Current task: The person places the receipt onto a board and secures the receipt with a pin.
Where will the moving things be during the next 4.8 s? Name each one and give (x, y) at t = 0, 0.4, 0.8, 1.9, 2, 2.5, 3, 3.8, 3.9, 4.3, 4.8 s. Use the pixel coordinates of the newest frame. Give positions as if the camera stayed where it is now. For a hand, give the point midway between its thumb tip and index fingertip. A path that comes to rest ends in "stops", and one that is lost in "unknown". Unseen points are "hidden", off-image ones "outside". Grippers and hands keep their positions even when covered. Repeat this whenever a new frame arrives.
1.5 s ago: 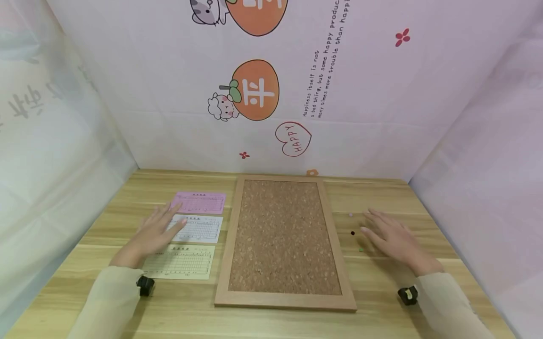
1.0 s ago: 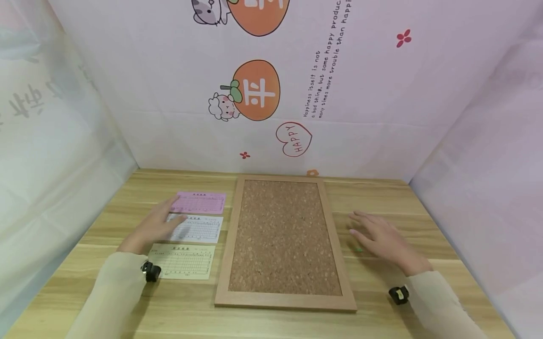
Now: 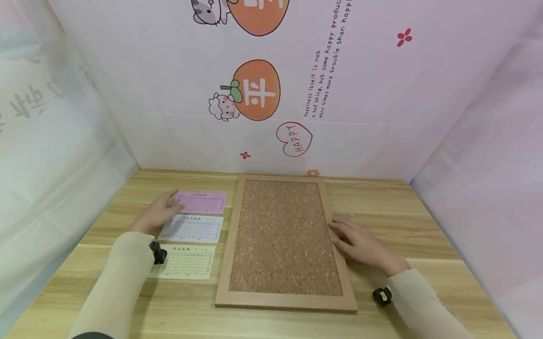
pink receipt: (199, 202) (199, 202) (198, 202) (200, 202) (200, 202) (201, 201) (203, 201) (201, 195) (201, 194) (204, 191) (217, 190)
left hand: (186, 198) (188, 196) (188, 197) (192, 200) (193, 199) (194, 198) (189, 192) (183, 188) (183, 188) (186, 187) (197, 186)

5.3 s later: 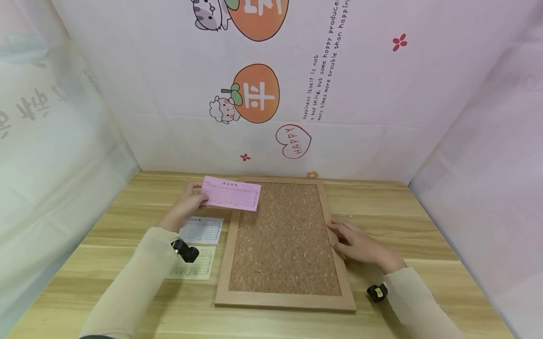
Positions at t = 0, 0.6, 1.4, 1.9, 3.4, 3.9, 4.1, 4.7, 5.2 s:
pink receipt: (231, 194) (241, 196) (256, 198) (262, 198) (276, 195) (279, 197) (281, 198) (282, 201) (282, 203)
left hand: (211, 191) (221, 194) (237, 195) (243, 196) (256, 197) (259, 197) (260, 199) (261, 202) (259, 205)
right hand: (335, 232) (331, 230) (319, 216) (310, 206) (306, 201) (310, 200) (311, 202) (314, 207) (313, 208)

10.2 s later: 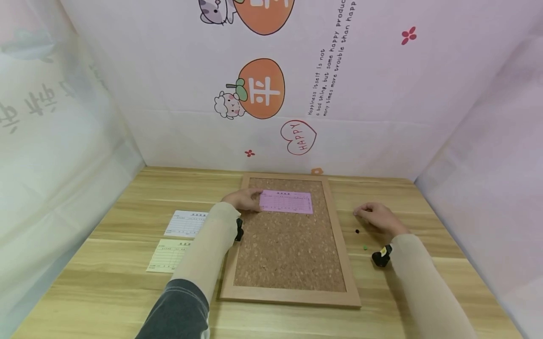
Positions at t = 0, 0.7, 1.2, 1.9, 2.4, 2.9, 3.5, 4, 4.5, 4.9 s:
pale push pin: (356, 213) (356, 213) (355, 212) (344, 200) (321, 195) (302, 196) (286, 192) stops
right hand: (360, 212) (361, 212) (361, 212) (349, 197) (327, 194) (308, 195) (291, 190) stops

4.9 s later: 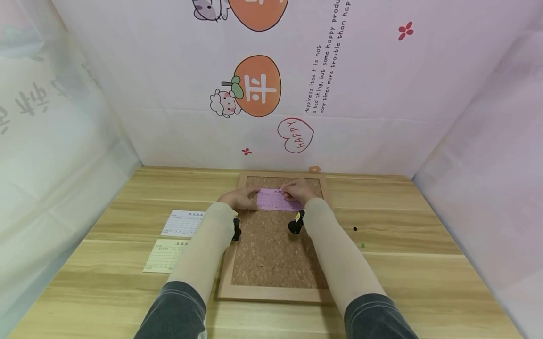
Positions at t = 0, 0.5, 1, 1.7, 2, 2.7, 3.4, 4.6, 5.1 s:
right hand: (287, 190) (287, 190) (287, 190) (290, 193) (290, 193) (291, 194) (296, 194) (331, 212) (336, 220)

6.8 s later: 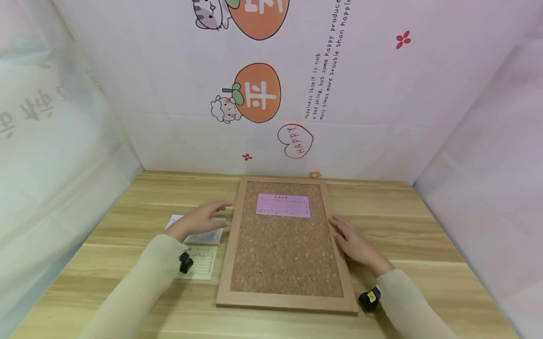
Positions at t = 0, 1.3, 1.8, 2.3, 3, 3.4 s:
left hand: (235, 213) (182, 224) stops

